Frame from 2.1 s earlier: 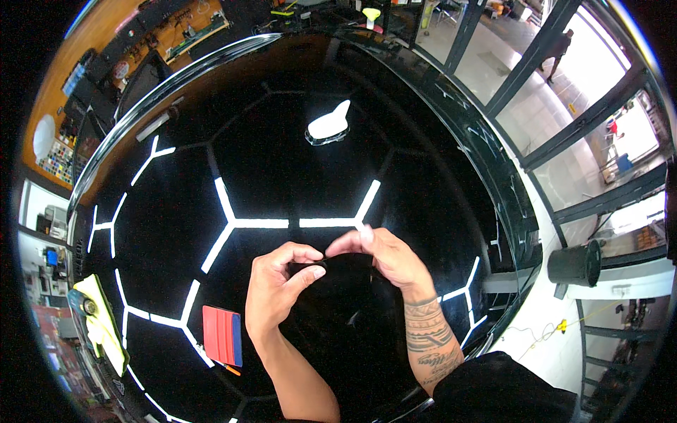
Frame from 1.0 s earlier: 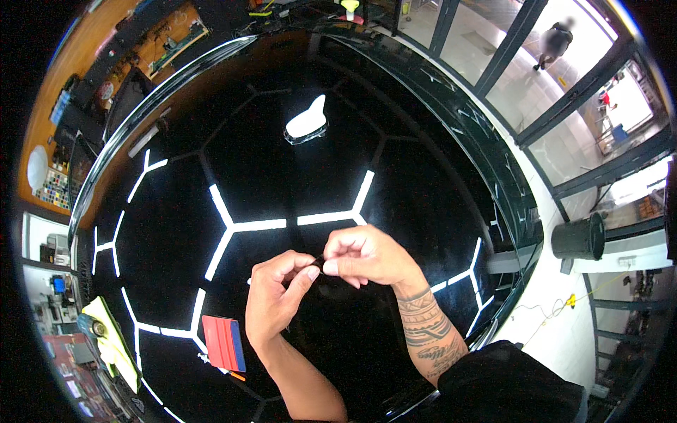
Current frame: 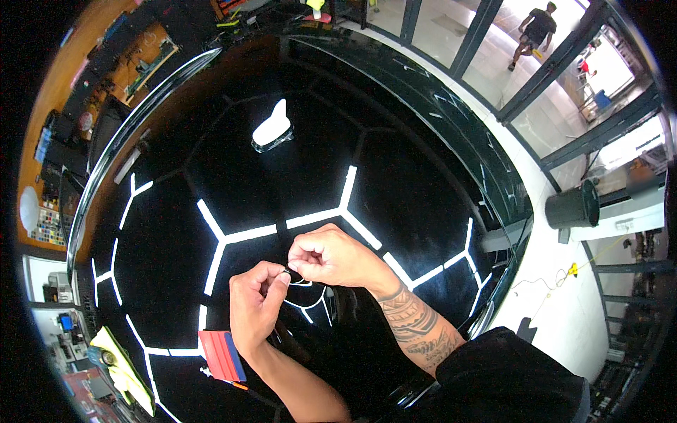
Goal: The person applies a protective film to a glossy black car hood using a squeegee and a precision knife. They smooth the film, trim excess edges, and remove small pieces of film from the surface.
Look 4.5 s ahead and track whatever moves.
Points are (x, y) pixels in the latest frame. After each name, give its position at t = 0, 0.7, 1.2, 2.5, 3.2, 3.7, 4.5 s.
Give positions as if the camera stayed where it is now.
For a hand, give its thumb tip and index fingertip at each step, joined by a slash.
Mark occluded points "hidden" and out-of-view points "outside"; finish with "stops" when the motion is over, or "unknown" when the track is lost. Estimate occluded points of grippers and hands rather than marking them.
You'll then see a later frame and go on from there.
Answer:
black glossy film piece: (307, 301) (308, 299) (306, 291) (315, 263) (267, 119) (279, 117) (202, 224)
silver precision knife: (271, 281) (271, 281) (271, 281) (271, 281) (271, 281) (271, 281) (256, 292)
left hand: (284, 277)/(283, 278) (290, 277)/(289, 281) (286, 272)/(284, 273) (254, 267)/(251, 263) (247, 131)/(246, 124) (259, 119)/(259, 121) (181, 195)/(178, 205)
right hand: (292, 269)/(301, 266) (297, 267)/(296, 270) (292, 260)/(298, 259) (315, 252)/(305, 254) (291, 124)/(302, 133) (294, 100)/(292, 107) (296, 264)/(288, 250)

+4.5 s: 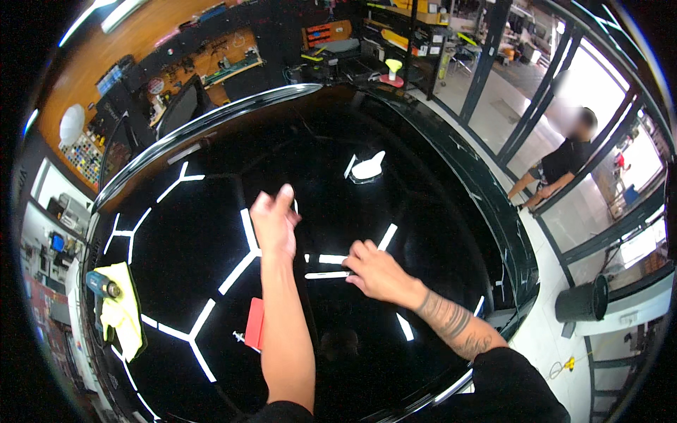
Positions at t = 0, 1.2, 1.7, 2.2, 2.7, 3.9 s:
black glossy film piece: (298, 217) (349, 292) (345, 286) (343, 288) (352, 287) (326, 318)
silver precision knife: (330, 275) (385, 233) (367, 256) (375, 263) (367, 271) (378, 279)
left hand: (290, 189)/(285, 196) (342, 275)/(335, 273) (325, 279)/(323, 276) (324, 281)/(323, 281) (335, 278)/(327, 273) (310, 315)/(308, 302)
right hand: (352, 273)/(350, 260) (385, 254)/(381, 245) (374, 278)/(366, 272) (385, 284)/(378, 280) (376, 285)/(373, 286) (376, 292)/(380, 295)

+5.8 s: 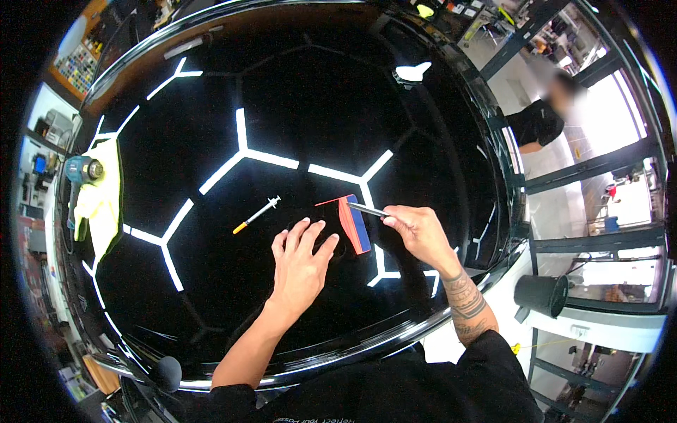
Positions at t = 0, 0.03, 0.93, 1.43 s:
silver precision knife: (374, 211) (375, 211) (360, 229) (347, 248)
red squeegee with blue edge: (351, 224) (351, 224) (347, 263) (344, 269)
left hand: (327, 257)/(330, 237) (327, 260)/(330, 239) (333, 276)/(331, 258) (336, 289)/(329, 260)
right hand: (384, 220)/(382, 209) (385, 218)/(383, 208) (373, 253)/(371, 244) (340, 263)/(339, 243)

